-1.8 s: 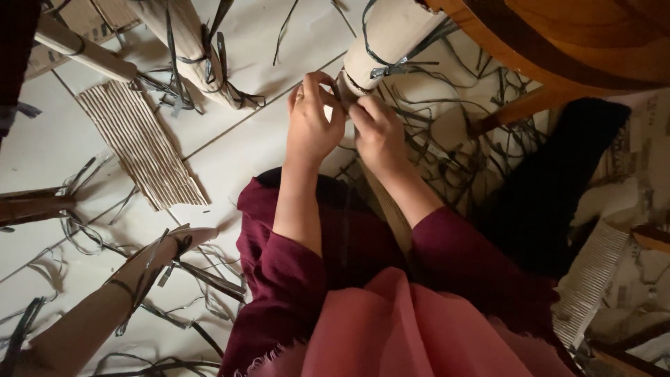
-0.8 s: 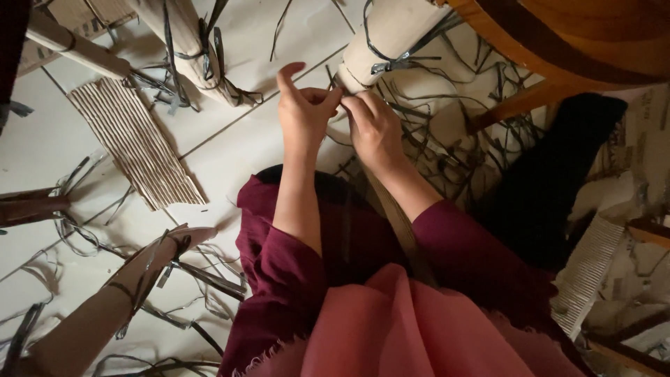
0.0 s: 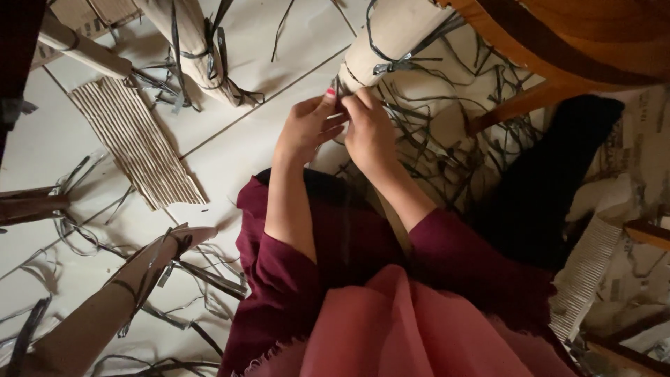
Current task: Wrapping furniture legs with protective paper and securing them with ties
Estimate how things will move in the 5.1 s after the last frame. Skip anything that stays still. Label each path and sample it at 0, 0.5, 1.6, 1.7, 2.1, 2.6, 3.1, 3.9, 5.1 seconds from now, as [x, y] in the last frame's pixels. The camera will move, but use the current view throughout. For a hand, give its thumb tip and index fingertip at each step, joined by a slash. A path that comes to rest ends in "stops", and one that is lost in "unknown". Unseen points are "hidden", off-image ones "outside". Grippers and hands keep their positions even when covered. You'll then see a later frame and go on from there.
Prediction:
black plastic raffia tie: [340, 96] [346, 100] [358, 103] [365, 106] [367, 100] [357, 102] [355, 102] [355, 99] [343, 104]
left hand: [331, 91]/[336, 101] [327, 86]/[329, 90] [323, 79]/[324, 81] [327, 81]/[327, 83] [331, 84]/[327, 87] [334, 85]/[332, 86] [331, 86]/[309, 64] [331, 78]/[333, 68] [344, 108]/[347, 112]
right hand: [352, 113]/[343, 107] [359, 103]/[358, 100] [378, 119]/[386, 121] [400, 123]/[405, 122] [400, 87]/[403, 79] [391, 88]/[396, 81] [384, 85]/[382, 90] [387, 87]/[384, 76] [338, 108]/[335, 80]

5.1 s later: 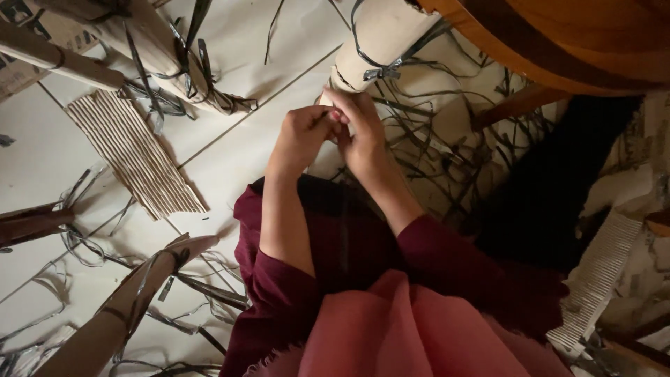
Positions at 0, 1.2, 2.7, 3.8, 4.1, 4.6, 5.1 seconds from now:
left hand: [339, 113]/[343, 116] [345, 102]/[345, 103] [344, 111]/[337, 90] [330, 107]/[328, 95] [335, 106]/[344, 110] [313, 93]/[321, 96] [314, 93]/[318, 91]
right hand: [332, 114]/[325, 87] [346, 121]/[341, 119] [338, 100]/[352, 99] [330, 110]/[343, 110] [333, 110]/[342, 107] [352, 108]/[344, 116] [368, 100]/[360, 114]

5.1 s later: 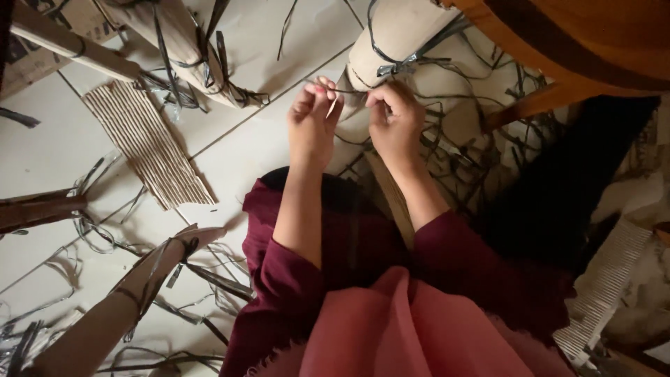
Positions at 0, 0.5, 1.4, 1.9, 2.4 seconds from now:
black plastic raffia tie: [351, 93] [366, 94] [361, 93] [363, 91] [357, 93]
left hand: [325, 85]/[329, 83] [362, 94]/[362, 91] [365, 97]/[362, 95] [355, 89]/[355, 91] [350, 88]/[352, 90]
right hand: [378, 93]/[370, 107] [377, 95]/[369, 106] [372, 92]/[364, 87] [370, 92]/[369, 96] [363, 102]/[362, 98]

